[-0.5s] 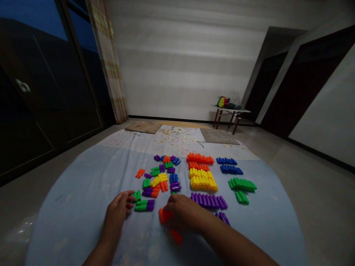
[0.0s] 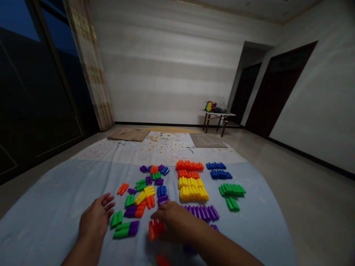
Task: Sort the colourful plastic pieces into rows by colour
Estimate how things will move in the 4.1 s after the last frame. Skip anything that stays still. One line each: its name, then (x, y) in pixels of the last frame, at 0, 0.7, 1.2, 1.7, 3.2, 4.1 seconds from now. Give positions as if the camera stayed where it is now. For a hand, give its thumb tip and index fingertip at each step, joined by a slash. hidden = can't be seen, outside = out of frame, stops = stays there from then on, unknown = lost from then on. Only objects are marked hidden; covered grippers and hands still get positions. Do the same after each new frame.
orange plastic piece: (156, 230) (198, 171) (197, 174) (195, 174) hidden hidden
green plastic piece: (141, 185) (141, 185) (141, 185) (141, 185) (139, 200) (147, 216)
left hand: (107, 199)/(110, 196) (107, 199)/(112, 197) (108, 199)/(113, 196) (108, 199)/(113, 196) (126, 202)/(131, 195) (119, 197)/(127, 193)
right hand: (160, 240)/(152, 219) (201, 177)/(196, 169) (202, 176)/(198, 172) (199, 175)/(196, 173) (143, 201)/(137, 199) (150, 227)/(144, 213)

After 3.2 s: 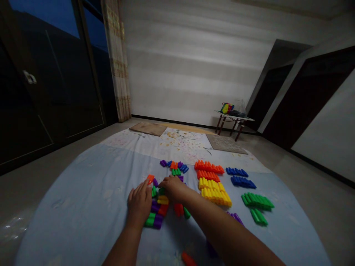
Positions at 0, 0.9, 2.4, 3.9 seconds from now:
green plastic piece: (162, 191) (171, 209) (268, 217) (271, 218)
purple plastic piece: (186, 197) (186, 197) (186, 197) (178, 191)
left hand: (150, 191)/(152, 186) (146, 186)/(151, 183) (141, 184)/(148, 183) (144, 185)/(151, 185)
right hand: (165, 193)/(159, 190) (174, 220)/(167, 205) (276, 228)/(267, 209) (180, 197)/(177, 185)

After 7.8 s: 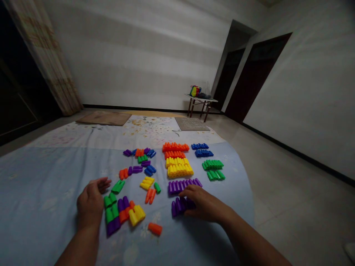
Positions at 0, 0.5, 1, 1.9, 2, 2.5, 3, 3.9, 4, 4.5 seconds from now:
yellow plastic piece: (136, 215) (136, 215) (137, 216) (164, 177) (173, 163) (185, 159) (185, 161) hidden hidden hidden
orange plastic piece: (125, 215) (125, 215) (125, 215) (125, 215) (125, 215) (125, 215) (125, 215) (126, 217) (130, 210) (142, 178)
purple plastic piece: (123, 203) (123, 203) (123, 203) (123, 203) (123, 203) (123, 203) (123, 203) (123, 205) (124, 204) (133, 180)
left hand: (95, 183)/(106, 180) (94, 184)/(106, 181) (94, 184)/(106, 181) (95, 183)/(106, 181) (95, 183)/(106, 181) (95, 183)/(106, 180) (94, 183)/(106, 181) (94, 185)/(106, 182) (95, 184)/(107, 182) (127, 181)/(132, 177)
right hand: (187, 219)/(178, 197) (185, 215)/(177, 199) (140, 228)/(129, 211) (164, 186)/(160, 171) (174, 169)/(169, 158) (188, 163)/(181, 156) (188, 164)/(182, 158) (128, 221)/(117, 212) (133, 217)/(123, 211) (142, 179)/(139, 177)

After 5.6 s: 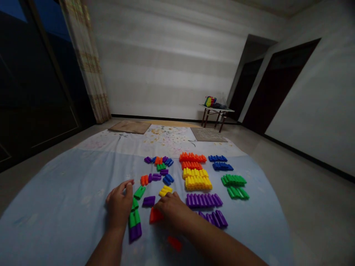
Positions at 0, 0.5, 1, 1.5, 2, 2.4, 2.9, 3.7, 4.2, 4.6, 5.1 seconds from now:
orange plastic piece: (156, 215) (195, 166) (201, 162) (187, 163) (186, 164) hidden hidden hidden hidden hidden hidden
purple plastic piece: (149, 201) (149, 201) (149, 201) (149, 201) (149, 201) (149, 201) (148, 202) (214, 194) (220, 196) (220, 196) (218, 200)
right hand: (158, 223)/(154, 213) (199, 173)/(193, 162) (204, 166)/(199, 159) (192, 166)/(185, 161) (185, 167)/(179, 162) (154, 207)/(148, 198) (151, 205)/(144, 199) (218, 206)/(211, 192) (223, 206)/(216, 190) stops

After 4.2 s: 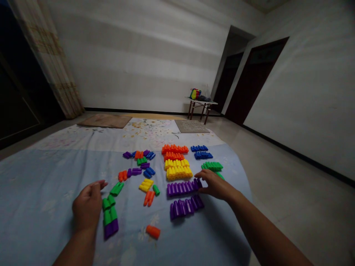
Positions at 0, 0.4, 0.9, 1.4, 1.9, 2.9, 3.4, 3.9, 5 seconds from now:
purple plastic piece: (111, 229) (111, 229) (111, 229) (111, 229) (120, 218) (136, 201) (160, 190) (181, 180) (174, 188)
green plastic piece: (110, 216) (110, 216) (110, 216) (110, 216) (107, 222) (126, 204) (137, 189) (133, 192) (133, 192)
left hand: (98, 185)/(104, 182) (98, 185)/(104, 182) (98, 185)/(104, 183) (97, 186)/(104, 184) (97, 185)/(104, 184) (126, 187)/(128, 185) (137, 194)/(138, 184) (126, 185)/(127, 180) (114, 184)/(118, 183)
right hand: (200, 192)/(195, 178) (200, 191)/(195, 181) (201, 191)/(196, 179) (183, 185)/(179, 178) (102, 241)/(109, 220) (137, 203)/(135, 194) (146, 188)/(144, 184) (177, 184)/(178, 174) (177, 196)/(168, 184)

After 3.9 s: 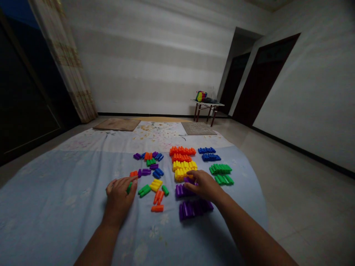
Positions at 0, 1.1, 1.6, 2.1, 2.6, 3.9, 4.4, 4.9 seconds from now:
purple plastic piece: (190, 180) (183, 188) hidden hidden hidden hidden hidden hidden
green plastic piece: (144, 191) (144, 191) (144, 191) (142, 195) (146, 192) (227, 172) (232, 165) (228, 166)
left hand: (137, 183)/(138, 179) (127, 182)/(130, 181) (115, 182)/(121, 180) stops
right hand: (186, 184)/(187, 174) (186, 197)/(177, 184) (151, 195)/(142, 191) (139, 201)/(141, 190) (149, 200)/(141, 185) (229, 180)/(223, 168) (237, 171)/(229, 160) (233, 169)/(224, 160)

